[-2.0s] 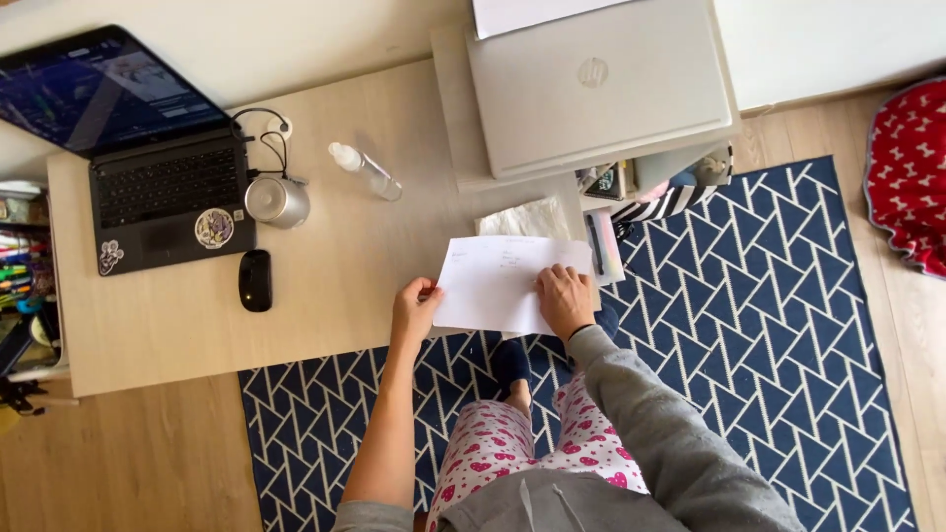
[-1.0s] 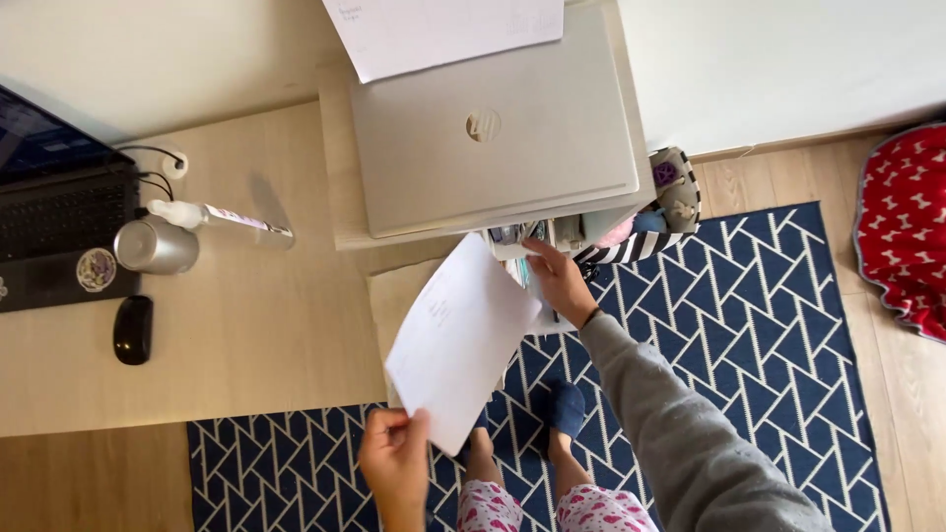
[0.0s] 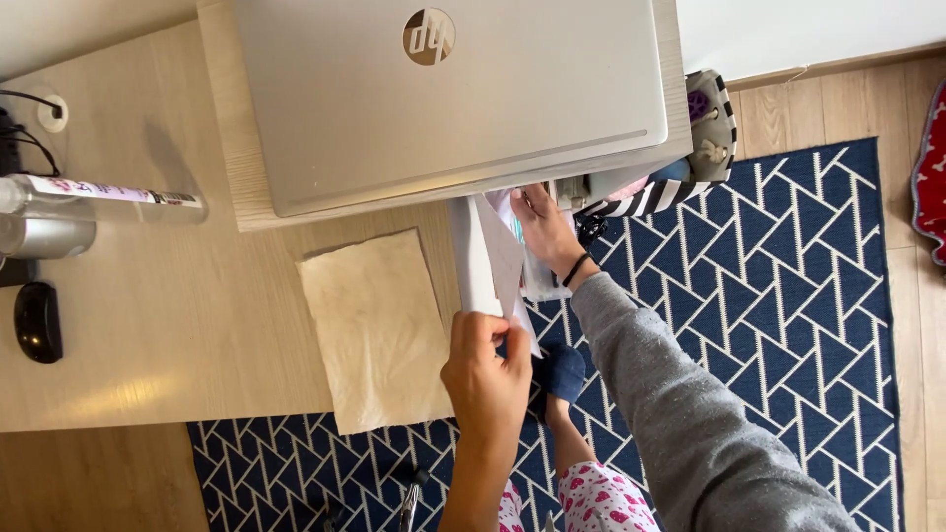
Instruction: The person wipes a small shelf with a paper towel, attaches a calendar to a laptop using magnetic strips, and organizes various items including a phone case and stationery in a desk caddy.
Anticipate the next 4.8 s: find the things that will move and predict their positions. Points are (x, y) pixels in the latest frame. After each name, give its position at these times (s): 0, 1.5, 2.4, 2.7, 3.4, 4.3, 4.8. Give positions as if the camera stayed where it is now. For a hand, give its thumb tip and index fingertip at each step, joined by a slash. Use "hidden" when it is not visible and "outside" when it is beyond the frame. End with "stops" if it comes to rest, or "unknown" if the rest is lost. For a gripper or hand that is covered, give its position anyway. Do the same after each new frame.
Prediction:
white paper sheet: (492, 259) (496, 197) hidden hidden hidden hidden hidden
white wiping cloth: (377, 328) (377, 328) (377, 328) (377, 328) (353, 346) (217, 408) (6, 437)
left hand: (509, 321)/(506, 331) (493, 222)/(492, 225) (392, 357)/(389, 330) (375, 354)/(365, 327) (380, 342)/(360, 295) (241, 426)/(236, 380) (38, 424)/(12, 389)
right hand: (513, 191)/(524, 208) (506, 219)/(506, 190) (521, 193)/(517, 203) (522, 203)/(515, 199) (438, 349)/(451, 303) (152, 408)/(170, 342) (27, 400)/(60, 356)

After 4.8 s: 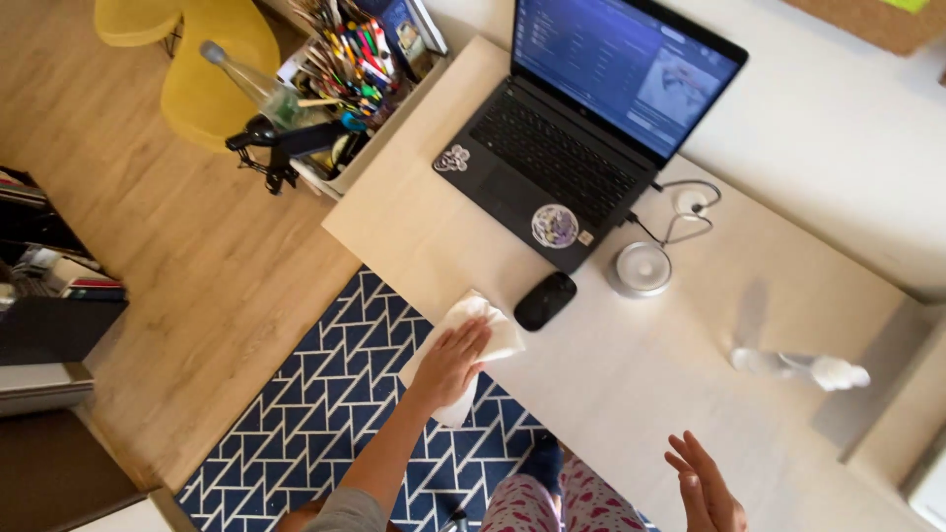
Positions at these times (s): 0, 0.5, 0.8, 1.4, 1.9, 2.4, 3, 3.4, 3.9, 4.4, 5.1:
white wiping cloth: (461, 352) (399, 236) (388, 177) (395, 241) (404, 234) stops
clear bottle with gray cap: (266, 92) (266, 92) (266, 92) (266, 92) (266, 92) (269, 96) (207, 54) (207, 35) (224, 11) (244, 5) (400, 2)
round yellowish coaster: hidden hidden hidden hidden hidden hidden hidden hidden hidden (331, 134) (480, 72)
left hand: (483, 362)/(492, 328) (422, 233)/(414, 205) (415, 180)/(415, 153) (423, 258)/(427, 222) (287, 171)/(287, 137) (233, 61)/(223, 43) (135, 13)/outside outside outside outside outside
right hand: (689, 473)/(684, 438) (604, 355)/(604, 330) (489, 282)/(496, 275) (413, 249)/(428, 231) (359, 228)/(390, 215) (297, 206)/(329, 197) (349, 155)/(358, 164) (348, 151)/(353, 161) (344, 145)/(358, 158) (329, 135)/(328, 146) (463, 109)/(476, 91)

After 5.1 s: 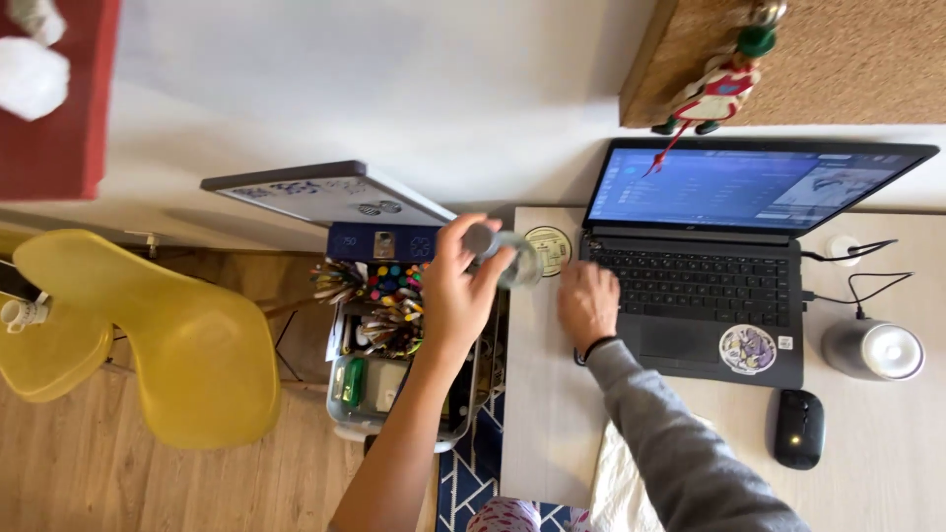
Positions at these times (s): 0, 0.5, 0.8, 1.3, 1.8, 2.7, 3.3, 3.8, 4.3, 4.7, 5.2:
clear bottle with gray cap: (506, 256) (554, 223) stops
dark blue phone case: (416, 409) (416, 409) (416, 409) (416, 409) (430, 399) (356, 387) (462, 433) (544, 465) (580, 453) stops
crumpled white tissue: hidden hidden hidden hidden hidden (389, 400) (389, 400) (365, 381) (574, 452) (563, 453) (563, 453)
left hand: (515, 250)/(484, 218) (577, 202)/(556, 174) (582, 212)/(558, 179) (374, 363)/(369, 352) (417, 408)/(414, 393) (333, 395)/(334, 381) (370, 403)/(374, 387) (372, 391)/(366, 373) (562, 460)/(571, 441) outside/(501, 525) outside/(439, 531)
right hand: (565, 285)/(567, 261) (533, 296)/(548, 263) (534, 296)/(548, 262) (495, 416)/(494, 388) (449, 393)/(473, 368) (466, 385)/(485, 368) (468, 462)/(473, 448) (565, 490)/(572, 480) (590, 494)/(613, 477) outside outside

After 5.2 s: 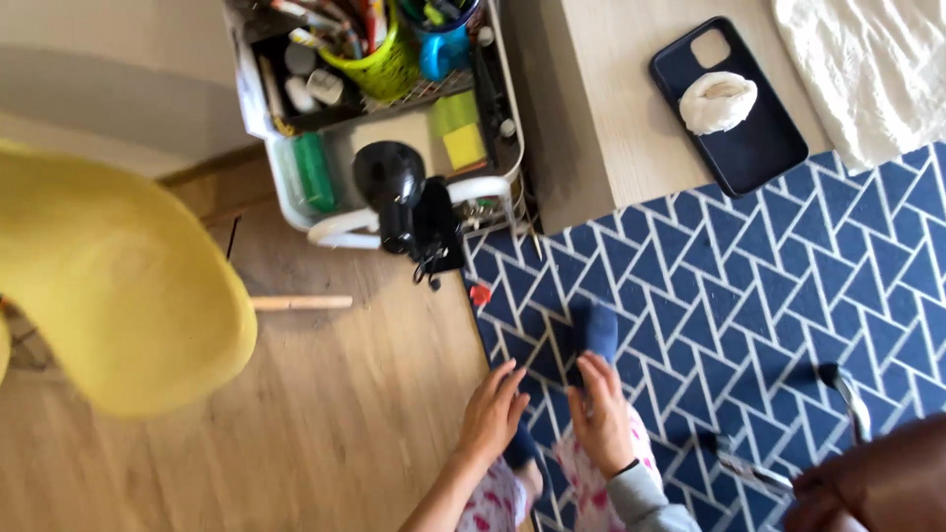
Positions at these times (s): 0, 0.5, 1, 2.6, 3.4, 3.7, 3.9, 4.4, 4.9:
long wooden paintbrush: (534, 236) (534, 236) (532, 243) (656, 363) outside hidden hidden hidden hidden
red sticky note pad: (480, 296) (480, 296) hidden (684, 477) outside outside outside (396, 122) (401, 117)
left hand: (525, 394)/(522, 370) (492, 310)/(499, 293) (483, 305)/(490, 296) (698, 354)/(692, 382) outside outside outside (409, 150)/(400, 142) (258, 169)/(240, 154)
right hand: (575, 390)/(580, 361) (531, 286)/(536, 267) (525, 277)/(535, 255) (662, 376)/(659, 398) (497, 52)/(477, 57) outside outside/(407, 2) (475, 114)/(473, 104) (519, 110)/(531, 115)

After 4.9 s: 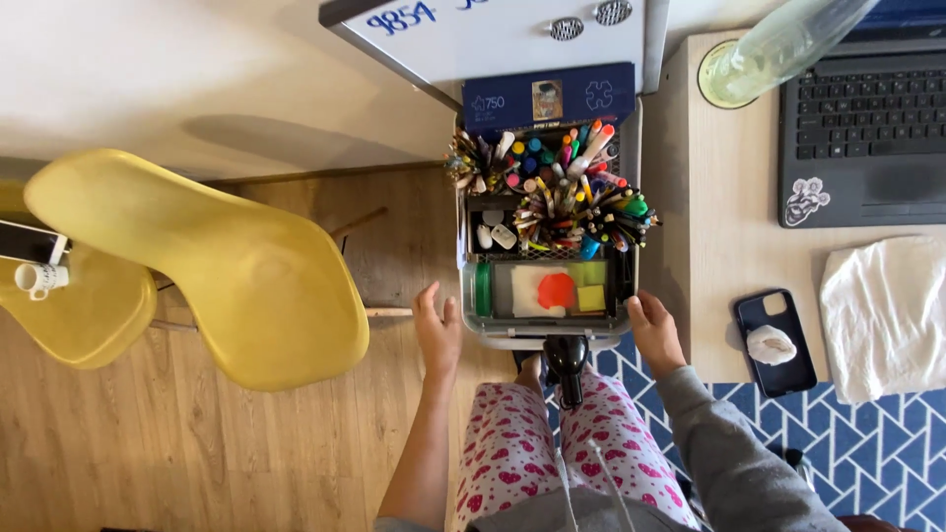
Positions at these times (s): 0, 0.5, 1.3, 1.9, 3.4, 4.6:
small whiteboard: (517, 33) (517, 33) (565, 1) outside (559, 35) outside
left hand: (450, 300)/(437, 284) (398, 93)/(363, 64) (404, 19)/(400, 4) (417, 135)/(406, 108) (418, 36)/(399, 9) (497, 190)/(453, 151)
right hand: (633, 297)/(636, 291) (669, 78)/(686, 27) (686, 28)/(673, 20) (676, 108)/(683, 77) (577, 128)/(565, 67) (573, 116)/(570, 72)

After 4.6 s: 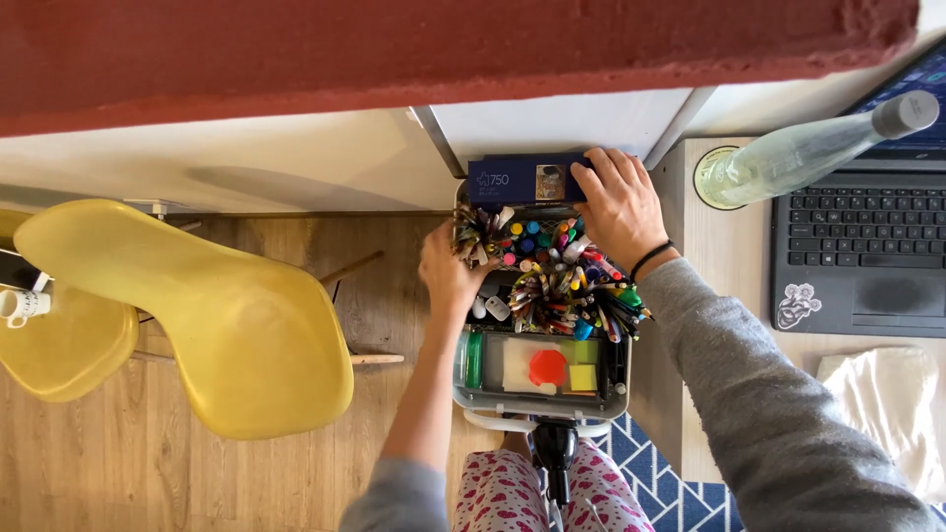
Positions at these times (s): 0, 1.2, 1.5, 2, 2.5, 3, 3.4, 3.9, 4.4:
left hand: (496, 266)/(455, 226) (552, 323)/(519, 302) (549, 304)/(514, 290) (545, 306)/(520, 288) (541, 316)/(514, 292) (492, 313)/(484, 307) (496, 328)/(489, 316) (440, 358)/(438, 345) (477, 395)/(462, 348)
right hand: (576, 205)/(574, 168) (580, 205)/(577, 166) (579, 206)/(575, 165) (680, 293)/(632, 305) (689, 288)/(613, 291) (686, 321)/(628, 292) (671, 334)/(612, 319) (672, 367)/(643, 355) (578, 406)/(561, 357)

